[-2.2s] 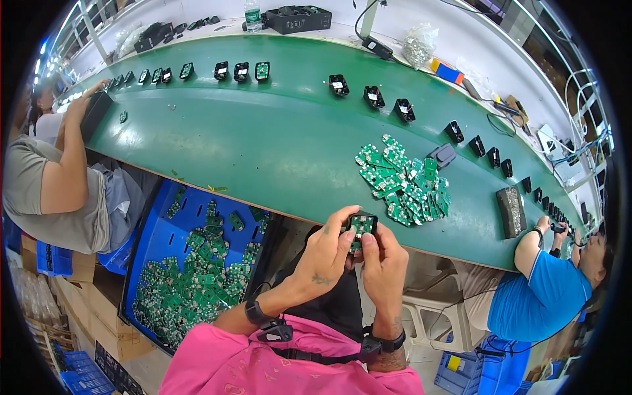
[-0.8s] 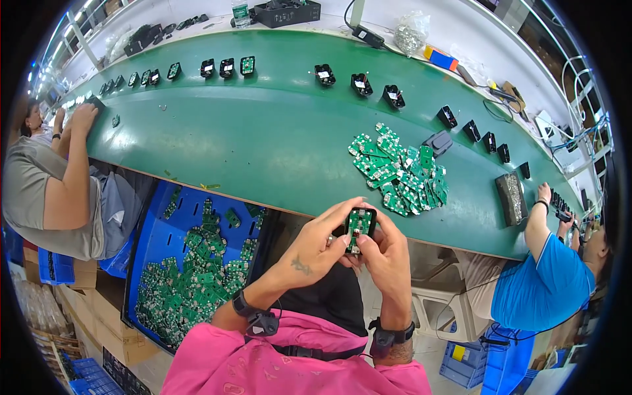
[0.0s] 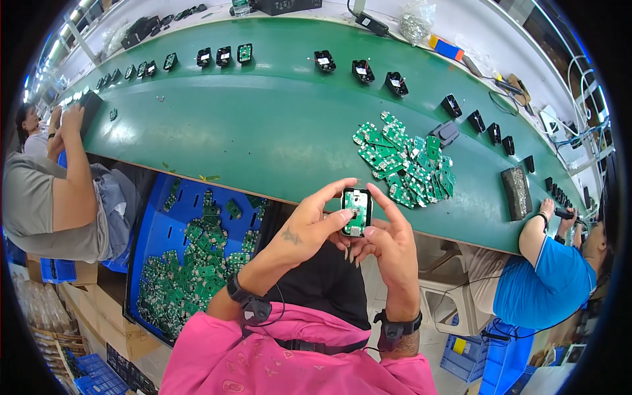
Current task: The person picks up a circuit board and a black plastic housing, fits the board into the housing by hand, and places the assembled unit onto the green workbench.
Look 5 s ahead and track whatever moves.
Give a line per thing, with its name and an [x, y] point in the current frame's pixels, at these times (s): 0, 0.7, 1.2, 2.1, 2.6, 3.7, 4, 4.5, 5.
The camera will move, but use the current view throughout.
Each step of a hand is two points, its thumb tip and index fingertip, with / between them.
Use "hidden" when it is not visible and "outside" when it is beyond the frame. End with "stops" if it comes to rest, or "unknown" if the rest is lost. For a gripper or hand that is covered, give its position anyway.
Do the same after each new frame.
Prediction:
black plastic housing: [355, 211] [350, 213] [354, 213] [366, 225] [289, 92] [258, 54] [257, 56] [251, 55] [245, 53]
green circuit board: [355, 211] [350, 212] [355, 206] [365, 224] [289, 91] [258, 53] [257, 56] [251, 54] [245, 52]
black plastic housing: [325, 61] [325, 61] [325, 61] [325, 61] [325, 61] [325, 61] [325, 61] [325, 61] [326, 132]
left hand: [350, 212]/[354, 183] [343, 214]/[350, 191] [340, 199]/[356, 196] [353, 233]/[370, 196] [300, 109]/[286, 88] [256, 57]/[250, 56] [257, 60]/[249, 58] [278, 47]/[262, 36] [330, 158]/[326, 113]
right hand: [370, 224]/[368, 191] [361, 228]/[362, 193] [373, 210]/[360, 198] [352, 239]/[352, 222] [330, 194]/[340, 171] [328, 197]/[332, 191] [327, 202]/[331, 193] [328, 197]/[332, 191] [398, 175]/[405, 165]

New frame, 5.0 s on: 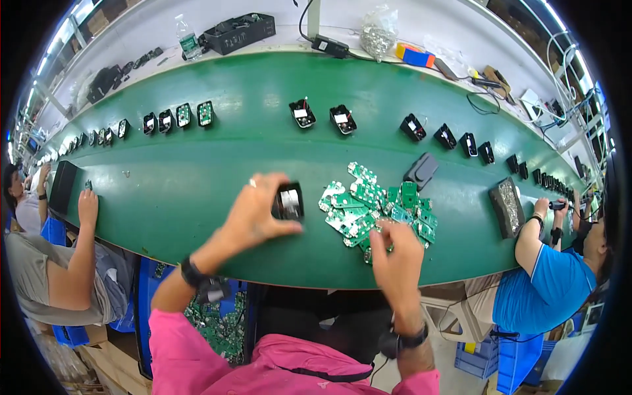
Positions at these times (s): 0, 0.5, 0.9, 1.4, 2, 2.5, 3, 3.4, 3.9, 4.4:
black plastic housing: [288, 201] [303, 236] [310, 237] [307, 236] [305, 235] [305, 235] [298, 264] [308, 271] [294, 266] [303, 273]
green circuit board: hidden [365, 191] [349, 238] [311, 238] [306, 237] [302, 235] [298, 263] [304, 274] [294, 279] [307, 286]
left hand: [298, 226]/[286, 177] [291, 246]/[281, 234] [303, 234]/[296, 226] [299, 244]/[298, 239] [292, 248]/[293, 238] [297, 248]/[307, 218] [301, 273]/[308, 238] [306, 281]/[309, 242] [292, 284]/[284, 244] [304, 293]/[291, 255]
right hand: [370, 237]/[376, 225] [356, 196]/[364, 181] [347, 249]/[350, 224] [324, 240]/[324, 233] [314, 239]/[322, 235] [312, 239]/[322, 235] [309, 261]/[311, 256] [312, 272]/[312, 268] [304, 284]/[307, 282] [315, 296]/[315, 293]

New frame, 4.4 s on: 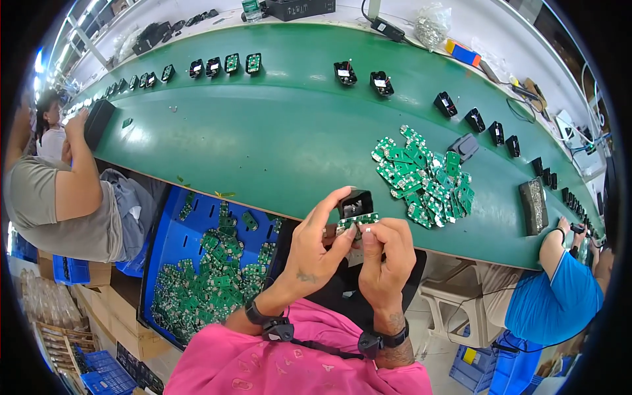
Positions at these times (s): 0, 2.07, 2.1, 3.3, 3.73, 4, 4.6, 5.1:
black plastic housing: [355, 208] [361, 214] [360, 214] [368, 227] [372, 232] [373, 233] [373, 236] [374, 229]
green circuit board: [357, 222] [359, 233] [359, 234] [371, 241] [373, 247] [374, 248] [373, 253] [371, 241]
left hand: [352, 231]/[346, 190] [350, 243]/[359, 199] [349, 244]/[361, 200] [361, 254]/[362, 208] [363, 261]/[368, 212] [362, 262]/[372, 215] [361, 263]/[379, 221] [362, 252]/[376, 216]
right hand: [366, 231]/[366, 228] [371, 240]/[375, 239] [371, 240]/[374, 239] [379, 249]/[380, 251] [380, 255]/[384, 256] [380, 255]/[384, 258] [379, 260]/[381, 260] [376, 254]/[378, 249]

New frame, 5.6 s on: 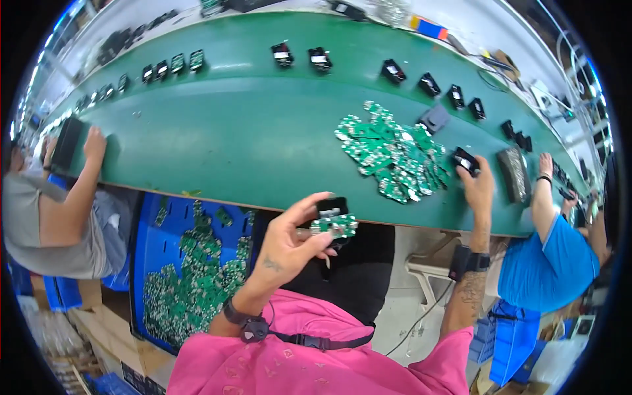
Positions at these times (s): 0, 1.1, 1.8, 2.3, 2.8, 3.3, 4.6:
black plastic housing: [333, 214] [351, 238] [345, 233] [340, 225] [354, 224] [365, 234] [366, 223]
green circuit board: [335, 227] [347, 270] [355, 247] [363, 248] [362, 238] [367, 238] [365, 222]
black plastic housing: [465, 162] [485, 182] hidden hidden hidden hidden hidden
left hand: [328, 236]/[325, 194] [338, 266]/[357, 235] [330, 225]/[347, 212] [330, 227]/[338, 202] [350, 241]/[359, 204] [355, 249]/[366, 209] [355, 235]/[361, 202]
right hand: [461, 169]/[478, 158] [357, 265]/[359, 260] [370, 250]/[373, 254] [377, 244]/[372, 252] [374, 238]/[369, 246] [377, 235]/[377, 239] [369, 227]/[371, 203]

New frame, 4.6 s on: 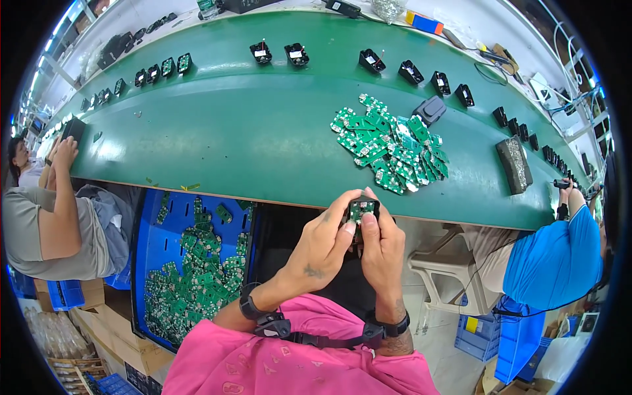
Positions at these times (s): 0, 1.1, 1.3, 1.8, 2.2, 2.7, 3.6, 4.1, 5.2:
black plastic housing: [362, 212] [360, 206] [361, 205] [365, 224] [368, 212] [384, 223] [374, 214] [353, 197] [335, 192]
green circuit board: [361, 211] [360, 206] [361, 204] [364, 222] [368, 210] [384, 224] [374, 214] [351, 197] [334, 191]
left hand: [351, 223]/[357, 190] [354, 195]/[359, 188] [352, 200]/[360, 179] [350, 230]/[367, 194] [357, 211]/[362, 192] [356, 213]/[359, 190] [354, 213]/[360, 195] [347, 197]/[346, 174] [343, 227]/[342, 151]
right hand: [365, 215]/[367, 193] [376, 198]/[357, 203] [368, 216]/[364, 192] [364, 235]/[370, 195] [373, 213]/[374, 195] [369, 216]/[373, 200] [360, 226]/[359, 200] [365, 198]/[360, 189] [351, 193]/[350, 169]

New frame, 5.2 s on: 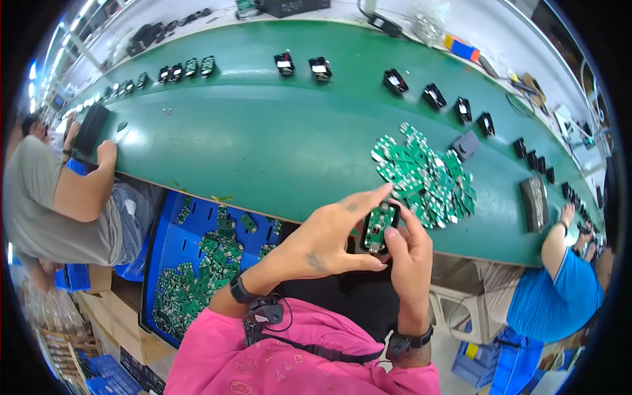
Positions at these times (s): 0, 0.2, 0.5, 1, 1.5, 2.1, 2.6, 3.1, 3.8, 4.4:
black plastic housing: [379, 229] [348, 208] [258, 85] [250, 71] [242, 58] stops
green circuit board: [378, 228] [347, 208] [258, 85] [250, 70] [242, 56] stops
black plastic housing: [284, 64] [284, 64] [284, 64] [284, 64] [294, 104] [353, 187] [353, 187] [353, 187] [360, 195] [381, 206]
green circuit board: hidden hidden hidden hidden [426, 176] [432, 188] [383, 226] [370, 178] [358, 198] [366, 211]
left hand: [379, 260]/[387, 186] [352, 233]/[357, 178] [270, 101]/[260, 74] [268, 77]/[257, 48] [301, 124]/[289, 94] [360, 225]/[358, 204] [367, 228]/[369, 229] [342, 208]/[336, 197] [354, 205]/[355, 178] [371, 226]/[373, 189]
right hand: [388, 226]/[388, 201] [362, 215]/[369, 190] [369, 207]/[373, 199] [364, 211]/[366, 207] [413, 179]/[419, 173] [441, 194]/[422, 172] [391, 229]/[388, 219] [382, 175]/[379, 179] [367, 202]/[371, 196] [379, 218]/[380, 214]

